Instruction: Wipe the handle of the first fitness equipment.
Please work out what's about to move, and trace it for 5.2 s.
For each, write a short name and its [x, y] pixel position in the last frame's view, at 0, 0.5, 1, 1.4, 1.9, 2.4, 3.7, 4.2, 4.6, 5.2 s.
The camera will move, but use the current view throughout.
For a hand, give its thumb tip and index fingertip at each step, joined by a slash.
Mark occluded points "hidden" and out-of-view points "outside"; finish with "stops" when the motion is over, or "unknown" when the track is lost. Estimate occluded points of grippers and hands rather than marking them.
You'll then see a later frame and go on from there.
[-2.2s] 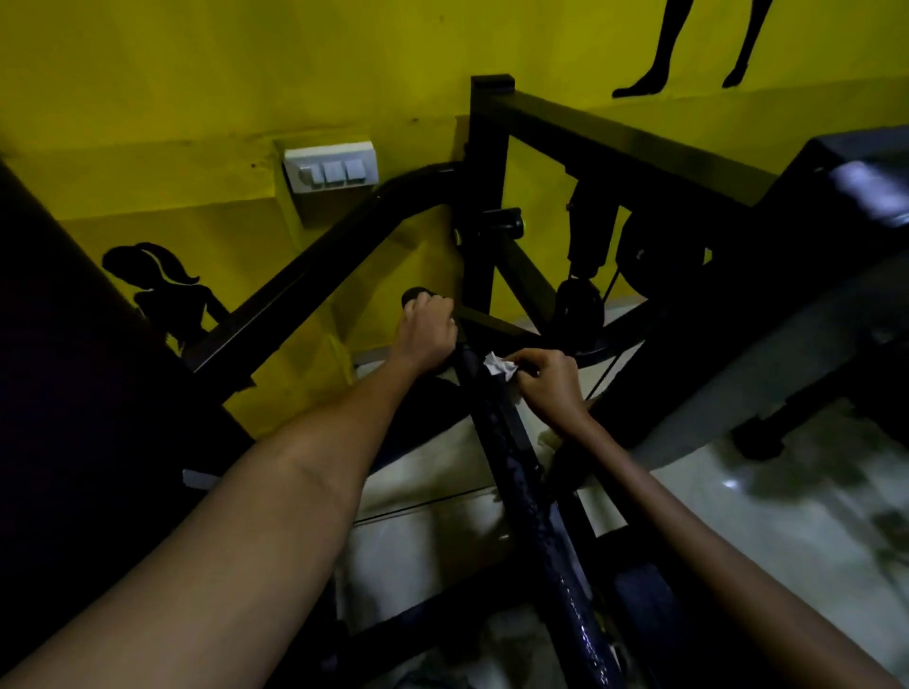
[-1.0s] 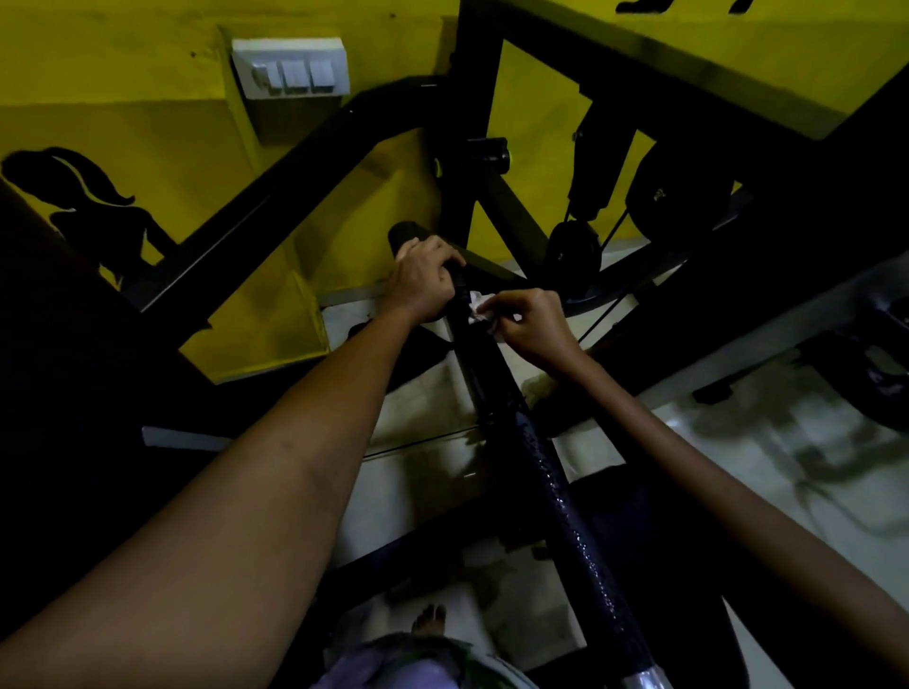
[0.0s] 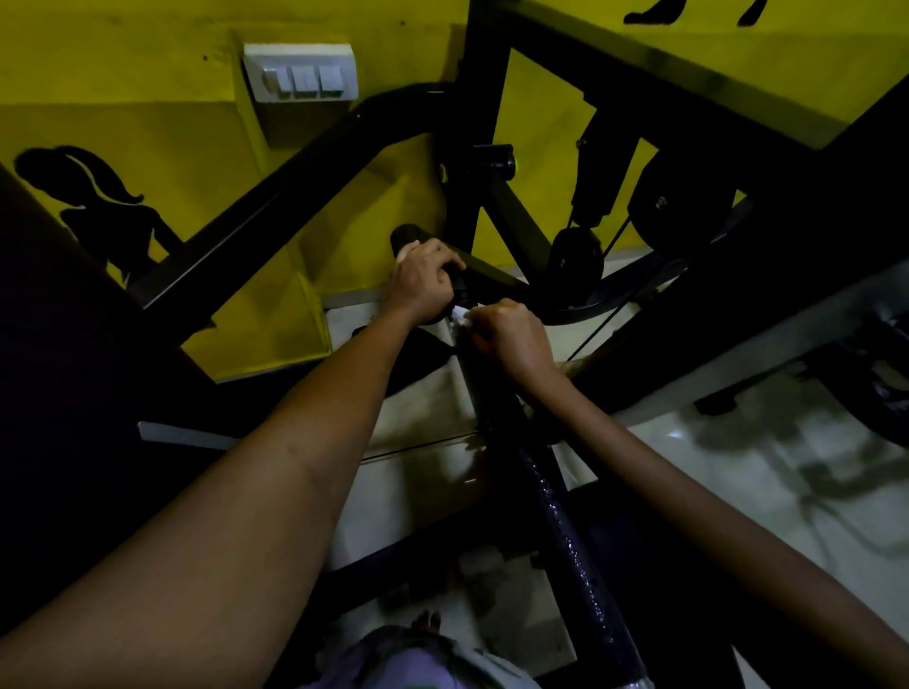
crumpled white wipe: [460, 315] [483, 356] [485, 292] [475, 336] [468, 346] [465, 323] [475, 388] [495, 418] [535, 486] [560, 531]
left hand: [437, 271]/[455, 268] [437, 270]/[456, 269] [437, 268]/[456, 266] [436, 270]/[456, 268] [437, 270]/[455, 268] [438, 269]/[456, 268] [462, 266]/[455, 261] [494, 329]/[492, 350] [486, 323]/[488, 346] [499, 337]/[488, 354]
right hand: [467, 318]/[474, 320] [502, 342]/[482, 341] [493, 301]/[490, 294] [511, 337]/[491, 334] [495, 350]/[471, 351] [468, 328]/[471, 324] [474, 383]/[482, 376] [495, 418]/[495, 402] [540, 470]/[528, 466] [549, 502]/[545, 495]

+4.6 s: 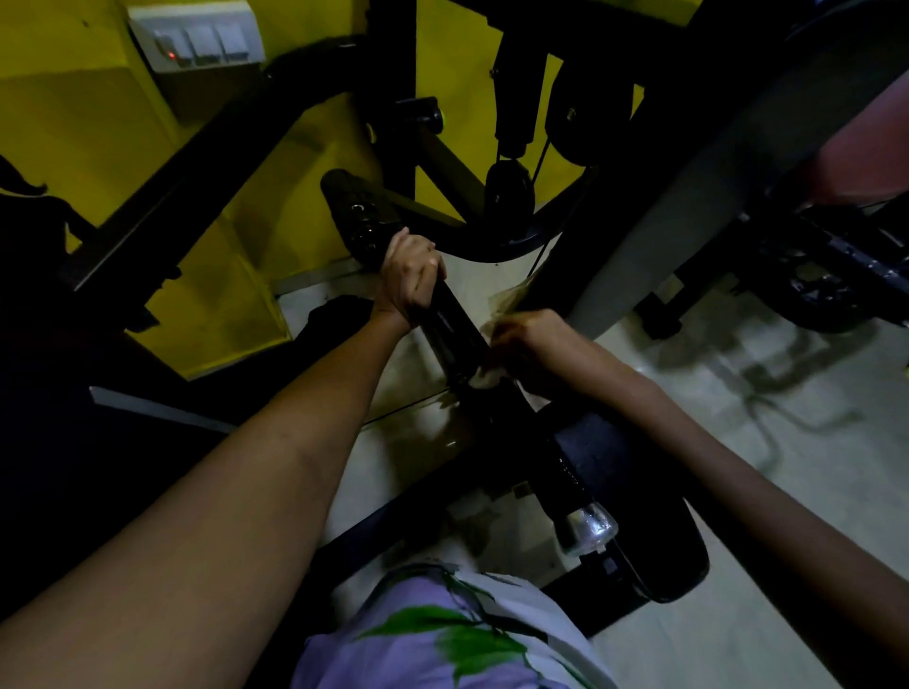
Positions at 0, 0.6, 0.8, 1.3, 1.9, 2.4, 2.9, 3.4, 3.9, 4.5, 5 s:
crumpled white wipe: [486, 375] [511, 406] [457, 357] [481, 375] [533, 417] [559, 491] [572, 509] [619, 502] [599, 532] [590, 545] [592, 542]
left hand: [423, 247]/[431, 274] [437, 258]/[432, 281] [448, 269]/[442, 276] [475, 307]/[470, 310] [459, 306]/[452, 304] [461, 305]/[459, 293] [465, 305]/[461, 294] [453, 307]/[455, 290] stops
right hand: [487, 359]/[478, 360] [498, 382]/[495, 380] [467, 354]/[464, 341] [492, 363]/[480, 348] [561, 407]/[531, 389] [586, 496]/[562, 487] [609, 515]/[577, 495] [618, 527]/[596, 507] [625, 527]/[598, 524] [605, 573]/[599, 548] [606, 569]/[600, 543]

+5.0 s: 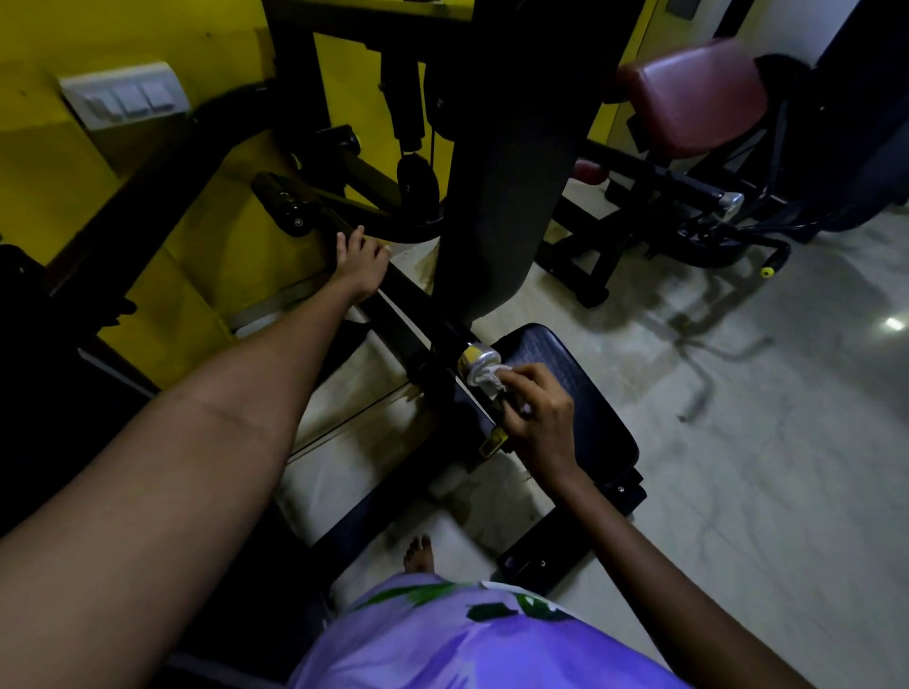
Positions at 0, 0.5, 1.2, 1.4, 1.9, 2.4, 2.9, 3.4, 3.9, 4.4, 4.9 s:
crumpled white wipe: [487, 374] [494, 370] [479, 345] [453, 391] [483, 338] [499, 342] [493, 343] [453, 328] [464, 311] [448, 332] [449, 333]
right hand: [499, 388]/[494, 375] [509, 380]/[502, 373] [490, 359]/[478, 344] [466, 378]/[456, 367] [492, 345]/[477, 349] [499, 360]/[485, 352] [496, 342]/[485, 346] [471, 336]/[463, 332] [475, 312]/[471, 296] [470, 335]/[467, 326] [452, 339]/[456, 336]

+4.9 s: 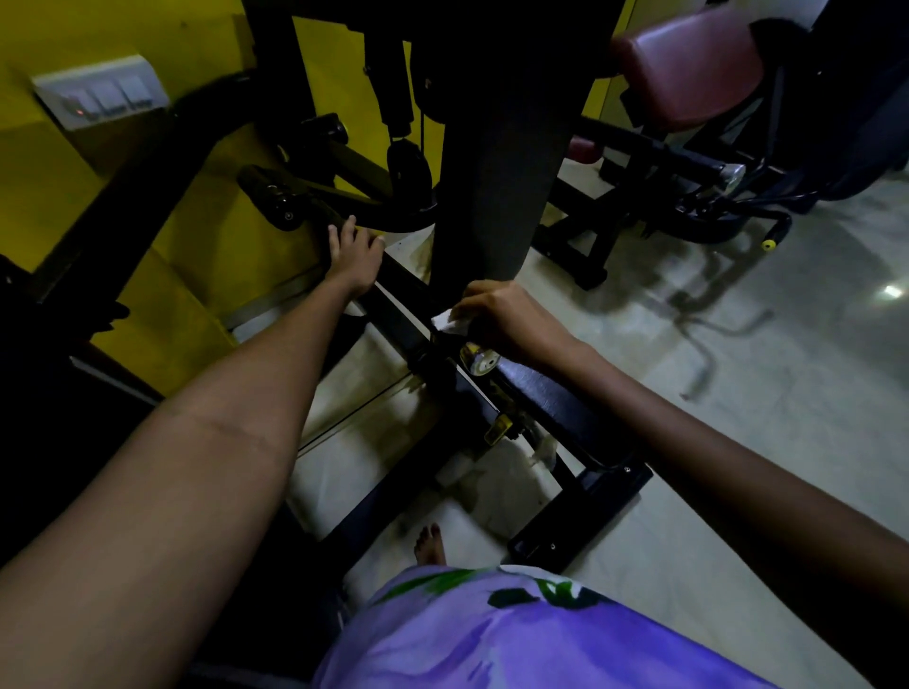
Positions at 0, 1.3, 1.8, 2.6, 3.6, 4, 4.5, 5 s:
crumpled white wipe: [449, 322] [493, 323] [490, 321] [450, 311] [426, 278] [417, 297] [401, 282] [345, 229]
left hand: [369, 244]/[372, 240] [370, 248]/[366, 241] [409, 262]/[405, 261] [402, 260]/[402, 256] [480, 338]/[419, 316] [476, 346]/[418, 320] [465, 307]/[395, 297] [434, 315]/[377, 281]
right hand: [453, 329]/[456, 325] [512, 303]/[487, 295] [512, 315]/[483, 308] [476, 324]/[450, 314] [435, 280]/[435, 287] [428, 291]/[419, 292] [413, 278]/[408, 278] [357, 224]/[351, 227]

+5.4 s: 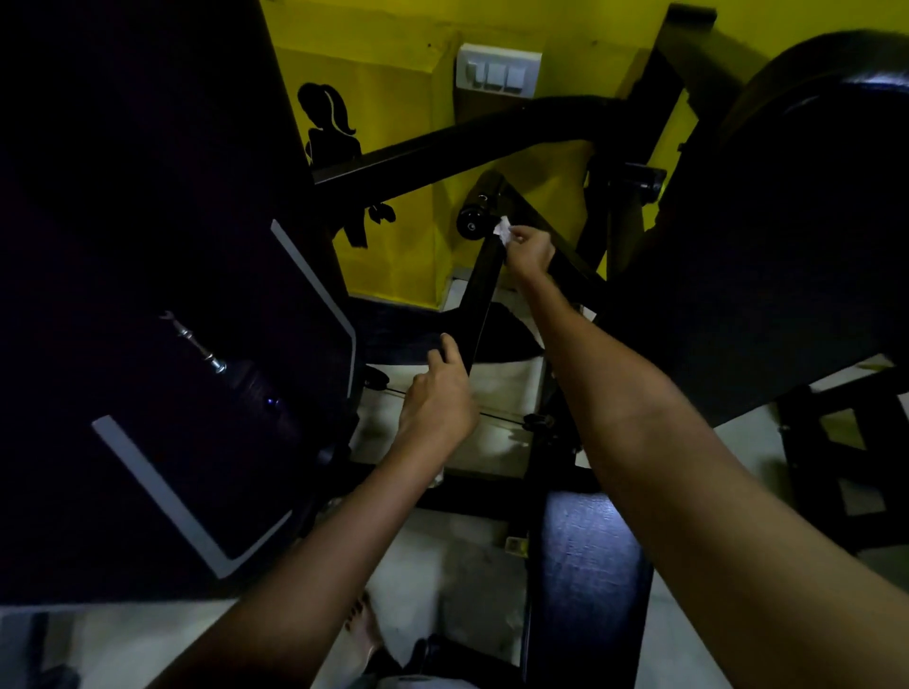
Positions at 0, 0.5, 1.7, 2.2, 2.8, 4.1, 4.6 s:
crumpled white wipe: [503, 230] [498, 232] [435, 354] [469, 374] [470, 415] [510, 263] [510, 216]
left hand: [458, 389]/[439, 323] [458, 391]/[440, 324] [466, 439]/[425, 370] [464, 463]/[433, 373] [468, 425]/[443, 387] [475, 352]/[461, 298] [473, 356]/[460, 301]
right hand: [515, 242]/[513, 238] [509, 237]/[504, 240] [466, 355]/[443, 348] [473, 394]/[463, 383] [460, 436]/[464, 437] [509, 274]/[500, 270] [518, 225]/[513, 221]

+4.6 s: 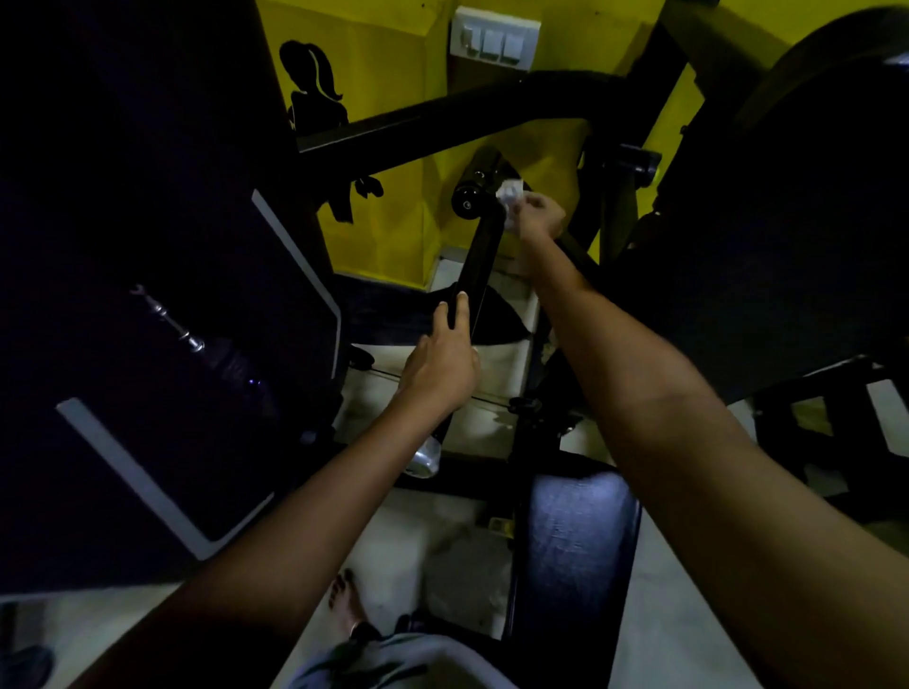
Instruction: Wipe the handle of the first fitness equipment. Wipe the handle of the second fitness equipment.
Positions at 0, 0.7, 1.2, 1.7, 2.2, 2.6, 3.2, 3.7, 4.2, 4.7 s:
crumpled white wipe: [508, 196] [487, 214] [471, 229] [439, 289] [429, 329] [433, 338] [460, 375] [682, 617] outside hidden
left hand: [469, 343]/[457, 285] [468, 346]/[457, 287] [472, 343]/[457, 286] [472, 379]/[433, 314] [449, 424]/[415, 374] [450, 422]/[396, 348] [446, 435]/[412, 352] [541, 560]/[550, 491] outside unknown
right hand: [517, 206]/[511, 202] [468, 217]/[461, 211] [484, 221]/[468, 212] [461, 272]/[449, 273] [450, 317]/[430, 321] [457, 335]/[439, 341] [483, 381]/[471, 370] [714, 650]/[713, 684] outside unknown

